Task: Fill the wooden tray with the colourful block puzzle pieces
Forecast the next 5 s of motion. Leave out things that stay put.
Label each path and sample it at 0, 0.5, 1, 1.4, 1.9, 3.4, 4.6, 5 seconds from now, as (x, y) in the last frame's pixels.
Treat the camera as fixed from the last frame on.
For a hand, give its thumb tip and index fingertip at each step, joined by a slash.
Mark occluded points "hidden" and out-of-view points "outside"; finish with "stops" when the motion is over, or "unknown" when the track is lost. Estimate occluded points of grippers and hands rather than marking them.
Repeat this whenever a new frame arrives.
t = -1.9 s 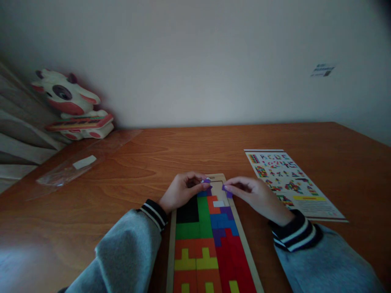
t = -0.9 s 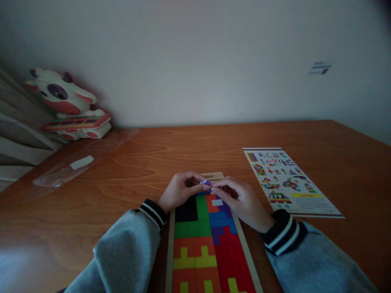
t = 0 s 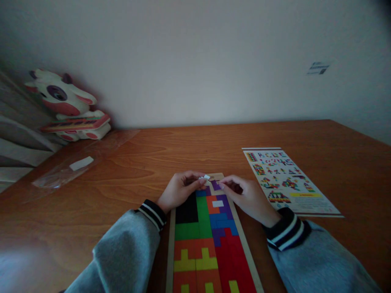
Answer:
white puzzle piece: (206, 177) (207, 179) (208, 180) (212, 187) (212, 186) (210, 182) stops
left hand: (206, 181)/(208, 179) (208, 183)/(209, 180) (207, 183)/(209, 181) (209, 190)/(213, 185) (207, 186)/(209, 184) (206, 181)/(207, 180) stops
right hand: (220, 185)/(218, 186) (218, 190)/(216, 192) (222, 183)/(218, 186) (215, 192)/(212, 188) (224, 181)/(222, 180) (214, 195)/(213, 188) (214, 192)/(214, 187) (217, 187)/(217, 178)

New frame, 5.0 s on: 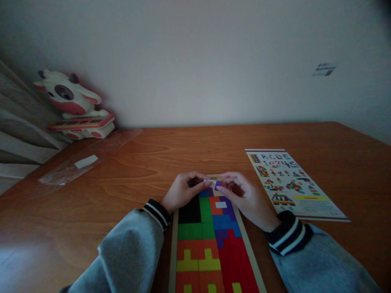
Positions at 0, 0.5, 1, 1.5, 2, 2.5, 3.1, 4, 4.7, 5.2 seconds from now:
purple puzzle piece: (218, 186) (216, 187) (214, 188) (216, 189) (216, 185) (213, 178) stops
purple puzzle piece: hidden hidden hidden hidden hidden hidden (214, 189) (223, 183) (225, 196) (224, 196)
left hand: (211, 184)/(210, 182) (212, 187)/(214, 185) (214, 189)/(213, 188) (213, 190)/(213, 189) (213, 190)/(214, 189) (210, 182)/(210, 181) stops
right hand: (220, 188)/(220, 179) (215, 195)/(215, 184) (217, 193)/(216, 189) (218, 192)/(217, 186) (221, 187)/(219, 184) (222, 186)/(216, 176) (215, 190)/(216, 183) (222, 187)/(216, 183) (215, 210)/(214, 196) (215, 202)/(215, 199)

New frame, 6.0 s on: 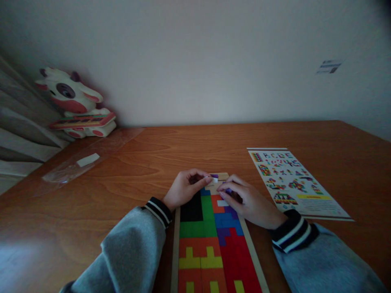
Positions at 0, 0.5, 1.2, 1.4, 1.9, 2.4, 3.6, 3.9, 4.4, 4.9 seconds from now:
purple puzzle piece: (214, 176) (215, 177) (213, 182) (215, 186) (214, 183) (213, 181) (214, 179) (213, 179) (214, 181) (212, 184)
purple puzzle piece: (227, 191) (229, 178) (227, 177) (223, 183) (223, 179) (230, 177) (227, 189) (229, 191) hidden hidden
right hand: (222, 194)/(218, 194) (228, 182)/(226, 173) (228, 182)/(224, 178) (222, 187)/(218, 182) (223, 183)/(220, 176) (232, 178)/(226, 175) (228, 197)/(217, 196) (227, 190)/(215, 186) (220, 187)/(214, 181) (219, 189)/(213, 186)

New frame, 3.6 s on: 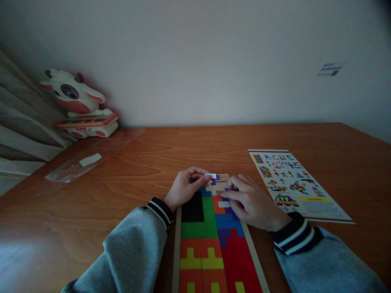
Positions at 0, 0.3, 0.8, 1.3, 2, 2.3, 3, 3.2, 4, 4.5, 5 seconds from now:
purple puzzle piece: (215, 180) (215, 180) (215, 182) (213, 185) (212, 185) (210, 187) (213, 188) stops
purple puzzle piece: (229, 190) (230, 192) hidden hidden (228, 201) stops
white puzzle piece: (211, 176) (212, 175) (212, 176) (212, 176) (208, 173) (209, 174) (211, 176) (215, 181) (217, 181) (219, 192) (218, 193)
left hand: (212, 178)/(209, 176) (211, 178)/(209, 176) (210, 177)/(208, 175) (210, 177)/(208, 175) (206, 172)/(205, 171) (208, 174)/(206, 172) (208, 176)/(207, 174) (212, 181)/(213, 179) (212, 181)/(214, 179) (212, 181)/(213, 179) (215, 186)/(217, 182)
right hand: (230, 198)/(219, 197) (228, 191)/(217, 187) (221, 188)/(215, 182) (221, 190)/(215, 187) (215, 181)/(211, 176) (212, 184)/(210, 183) (222, 188)/(217, 175) (222, 186)/(218, 178) (225, 185)/(221, 183) (222, 190)/(222, 187) (220, 190)/(217, 186)

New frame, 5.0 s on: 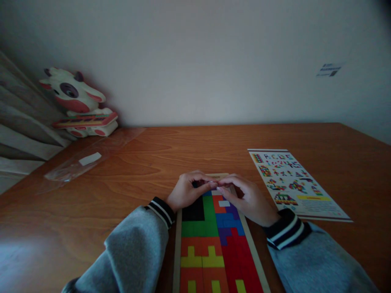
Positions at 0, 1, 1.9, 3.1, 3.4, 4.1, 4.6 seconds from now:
white puzzle piece: (219, 192) (222, 191) (225, 167) stops
left hand: (215, 185)/(218, 181) (214, 182)/(215, 183) (175, 154)/(182, 160) (160, 156)/(173, 153) (164, 158)/(163, 162) (174, 158)/(173, 162) (183, 159)/(182, 165)
right hand: (221, 189)/(218, 185) (226, 182)/(221, 179) (220, 204)/(217, 178) (264, 159)/(249, 158) (270, 163)/(257, 160) (262, 163)/(257, 162) (253, 165)/(246, 164)

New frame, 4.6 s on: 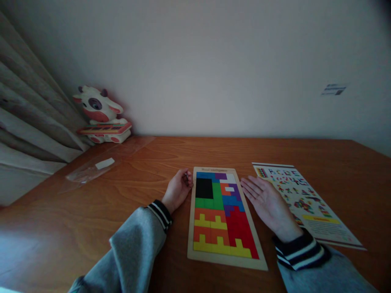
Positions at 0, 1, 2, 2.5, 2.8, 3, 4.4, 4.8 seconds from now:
wooden puzzle tray: (221, 206) (221, 206) (230, 201) (177, 197) (177, 198) (176, 198) (243, 177) (228, 178)
set of colourful puzzle blocks: (221, 208) (221, 208) (229, 202) hidden hidden hidden (156, 194) (156, 194)
purple puzzle piece: (221, 176) (221, 173) (229, 160) hidden hidden hidden (163, 167) (163, 167)
purple puzzle piece: (233, 186) (234, 184) (242, 164) hidden hidden hidden hidden hidden
white puzzle piece: (229, 179) (230, 176) (236, 157) hidden hidden hidden (156, 168) (156, 168)
right hand: (256, 179)/(250, 178) (240, 188)/(235, 179) (256, 187)/(228, 185) (172, 199)/(176, 183) (193, 200)/(198, 185) (188, 204)/(191, 189) (276, 166)/(257, 157) (243, 190)/(232, 162)

